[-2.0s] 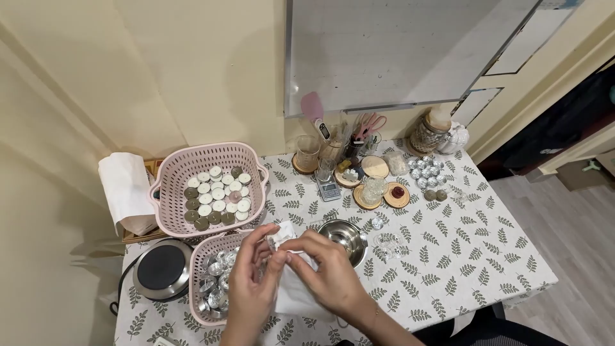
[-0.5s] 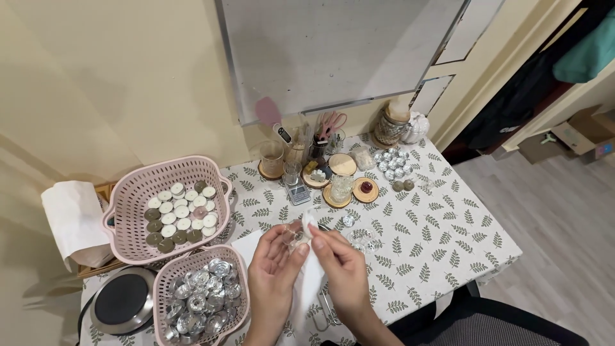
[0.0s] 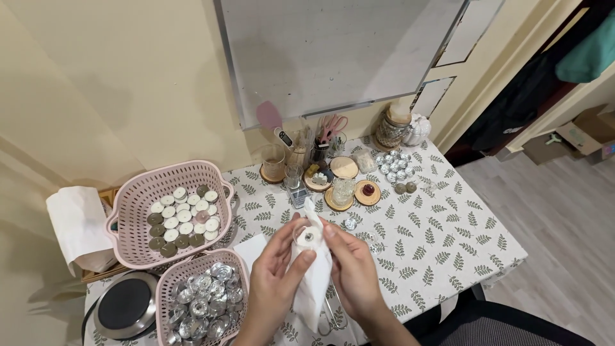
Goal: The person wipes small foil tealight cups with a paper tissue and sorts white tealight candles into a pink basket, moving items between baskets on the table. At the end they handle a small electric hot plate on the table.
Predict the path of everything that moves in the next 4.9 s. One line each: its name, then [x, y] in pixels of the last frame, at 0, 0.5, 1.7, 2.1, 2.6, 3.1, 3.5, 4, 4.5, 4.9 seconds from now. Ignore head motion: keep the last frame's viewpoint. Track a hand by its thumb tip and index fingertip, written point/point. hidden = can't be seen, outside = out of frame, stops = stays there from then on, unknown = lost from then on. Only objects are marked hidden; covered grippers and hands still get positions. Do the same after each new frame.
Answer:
white paper tissue: [312, 279] [312, 299] [392, 281] [387, 271] [409, 247] [416, 205] [417, 204] [412, 204] [366, 234] [340, 242]
clear plastic tealight cup: [307, 237] [291, 252] hidden [375, 247] [370, 236] [370, 236] [370, 236] hidden hidden hidden
clear plastic tealight cup: [427, 185] [427, 185] [427, 185] [427, 185] [427, 185] [427, 185] [410, 174] [408, 166] [342, 197] [315, 231]
small metal wick tab: hidden hidden hidden hidden hidden hidden hidden hidden [336, 211] [319, 237]
left hand: [310, 253]/[303, 222] [308, 265]/[303, 230] [287, 268]/[246, 211] [275, 266]/[243, 219] [294, 246]/[269, 206] [331, 182]/[321, 158] [320, 202]/[312, 177] [336, 200]/[337, 192] [329, 212]/[337, 195] [319, 245]/[327, 222]
right hand: [331, 231]/[311, 221] [334, 241]/[320, 247] [395, 252]/[392, 259] [383, 241]/[382, 249] [407, 218]/[412, 217] [408, 184]/[411, 169] [407, 186]/[408, 174] [398, 183]/[406, 171] [367, 221]/[367, 203] [349, 250]/[341, 232]

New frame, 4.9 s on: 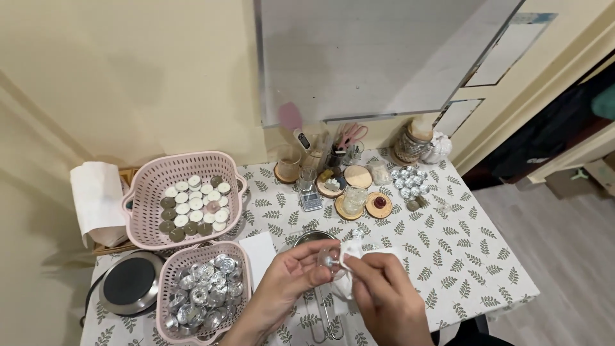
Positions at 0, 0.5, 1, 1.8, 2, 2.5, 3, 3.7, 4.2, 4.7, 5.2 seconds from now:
white paper tissue: [350, 269] [326, 310] [322, 319] [378, 314] [361, 312] hidden hidden [319, 309] [327, 292] [330, 310] [333, 310]
clear plastic tealight cup: [329, 259] [324, 267] [328, 258] [325, 278] [316, 271] [296, 284] [292, 276] [299, 271] [298, 271] [299, 268] [302, 269]
small metal wick tab: [329, 260] hidden hidden [314, 281] [305, 274] [277, 293] [272, 286] [275, 286] [301, 262] [324, 261] [330, 254]
left hand: [328, 271]/[338, 244] [320, 285]/[328, 258] [324, 283]/[322, 240] [292, 267]/[337, 265] [282, 258]/[322, 283] [274, 262]/[295, 291] [272, 259]/[292, 282] [277, 261]/[295, 286] [272, 252]/[296, 277] [270, 264]/[301, 259] [266, 266]/[301, 252]
right hand: [358, 279]/[352, 259] [327, 298]/[329, 283] [331, 283]/[323, 275] [355, 284]/[342, 262] [334, 287]/[315, 265] [290, 298]/[288, 287] [286, 285]/[276, 275] [288, 291]/[279, 278] [308, 269]/[304, 260] [325, 263]/[325, 259] [332, 259]/[332, 254]

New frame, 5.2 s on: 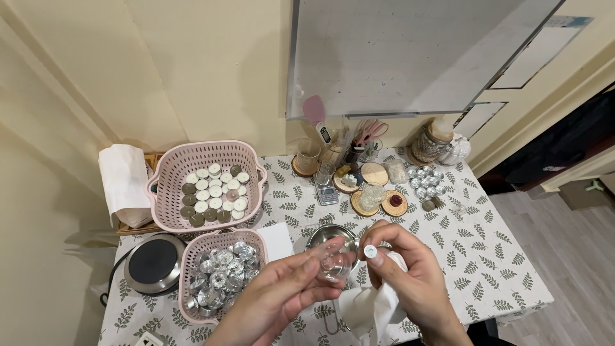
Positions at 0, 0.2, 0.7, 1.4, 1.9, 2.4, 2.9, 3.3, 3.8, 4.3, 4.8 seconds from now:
white paper tissue: [373, 306] [373, 308] [377, 300] [351, 301] [384, 293] [390, 294] [429, 304] [411, 302] [416, 291] [436, 236] [450, 241]
clear plastic tealight cup: [334, 263] [336, 262] [332, 259] [322, 262] [330, 264] [356, 274] [432, 263] [413, 267] [414, 256] [404, 263] [404, 263]
clear plastic tealight cup: [470, 210] [470, 210] [470, 210] [470, 210] [470, 210] [470, 210] [470, 210] [470, 210] [470, 210] [458, 207] [467, 219]
small metal wick tab: [370, 251] [367, 258] [352, 257] [338, 261] [330, 263] [353, 277] [427, 263] [409, 269] hidden hidden hidden
left hand: [312, 258]/[340, 247] [311, 261]/[337, 246] [319, 271]/[326, 251] [310, 267]/[323, 260] [306, 259]/[335, 263] [329, 262]/[349, 280] [344, 254]/[329, 251] [354, 259]/[336, 246] [345, 266]/[330, 247] [322, 276]/[318, 251] [314, 267]/[310, 253]
right hand: [372, 256]/[371, 251] [372, 264]/[370, 260] [360, 267]/[359, 257] [330, 267]/[332, 255] [364, 262]/[359, 243] [356, 298]/[354, 251] [423, 269]/[431, 253] [404, 275]/[410, 263] [411, 267]/[415, 251] [443, 213]/[460, 203] [468, 209]/[466, 210]

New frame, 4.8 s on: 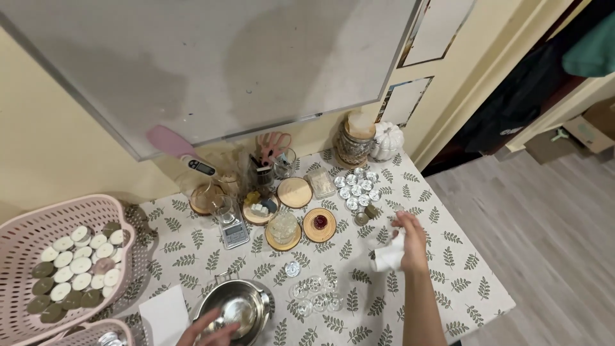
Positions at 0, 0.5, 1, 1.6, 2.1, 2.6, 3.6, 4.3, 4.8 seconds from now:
white paper tissue: [388, 256] outside outside outside outside outside outside outside outside
clear plastic tealight cup: [397, 231] [244, 337] outside outside outside outside outside outside outside
left hand: [227, 331]/[224, 312] outside/[208, 306] outside outside outside outside outside outside outside
right hand: [400, 214]/[401, 211] [299, 299]/[246, 322] [177, 342]/[174, 339] outside outside outside outside outside outside

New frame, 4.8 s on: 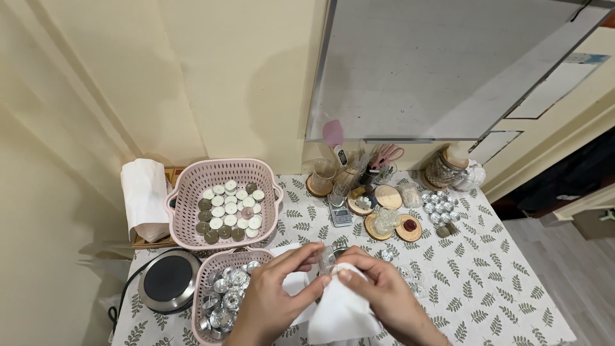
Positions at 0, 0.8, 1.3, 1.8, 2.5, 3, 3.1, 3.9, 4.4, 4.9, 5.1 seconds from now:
white paper tissue: [340, 311] outside [406, 344] [421, 322] [420, 325] [428, 291] [411, 295] [352, 279] [340, 253] stops
clear plastic tealight cup: [328, 259] [372, 280] [420, 307] [425, 284] [422, 271] stops
pink tealight candle: [247, 212] [247, 212] [247, 212] [247, 212] [247, 212] [247, 212] [247, 212] [247, 212] [245, 204] [208, 191] [205, 186]
left hand: [325, 281]/[319, 244] [353, 269]/[374, 282] [364, 296]/[369, 299] [332, 297]/[333, 299] [322, 297]/[322, 293] [265, 283]/[269, 280] [252, 283]/[256, 277] [230, 226]/[230, 215] [253, 208]/[239, 201] [213, 195]/[204, 188] [211, 191]/[203, 182]
right hand: [343, 273]/[334, 273] [380, 303]/[392, 269] [412, 308]/[424, 302] [424, 293]/[432, 278] [420, 299]/[415, 301] [433, 272]/[423, 255] [413, 269]/[406, 259] [358, 239]/[349, 238] [346, 221]/[339, 219] stops

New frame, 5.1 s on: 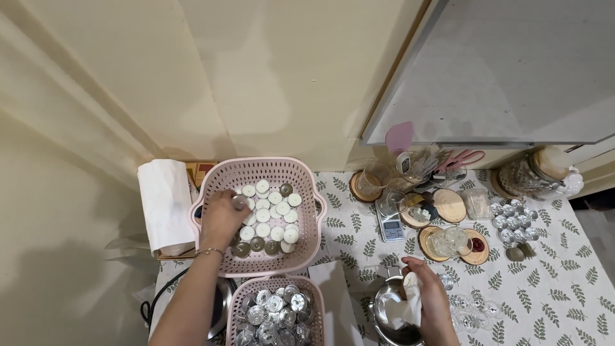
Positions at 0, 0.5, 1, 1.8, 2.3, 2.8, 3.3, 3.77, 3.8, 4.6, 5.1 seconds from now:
white paper tissue: [409, 302] [405, 302] [413, 305] [415, 310] [407, 319] [402, 308] [385, 309] [345, 345] outside hidden hidden
pink tealight candle: [239, 202] [246, 205] [252, 207] stops
olive green tealight candle: [285, 189] [285, 189] [285, 189] [285, 189] [292, 190] [237, 227] [241, 239] [243, 242] [242, 244] [218, 254] [219, 255]
left hand: [247, 209]/[236, 196] [260, 212]/[265, 193] [284, 218]/[278, 201] [284, 203]/[288, 186] [289, 194]/[293, 185] [241, 234]/[239, 214] [245, 248]/[240, 230] [250, 253]/[243, 233] [249, 254]/[242, 234] [224, 267]/[213, 244] [226, 265]/[215, 241]
right hand: [414, 265]/[404, 260] [409, 266]/[397, 262] [417, 270]/[405, 267] [420, 274]/[410, 273] [413, 284]/[403, 281] [407, 273]/[397, 270] [383, 267]/[374, 267] [357, 319]/[350, 309] [351, 325]/[346, 314] [269, 266]/[260, 244] [263, 267]/[253, 246]

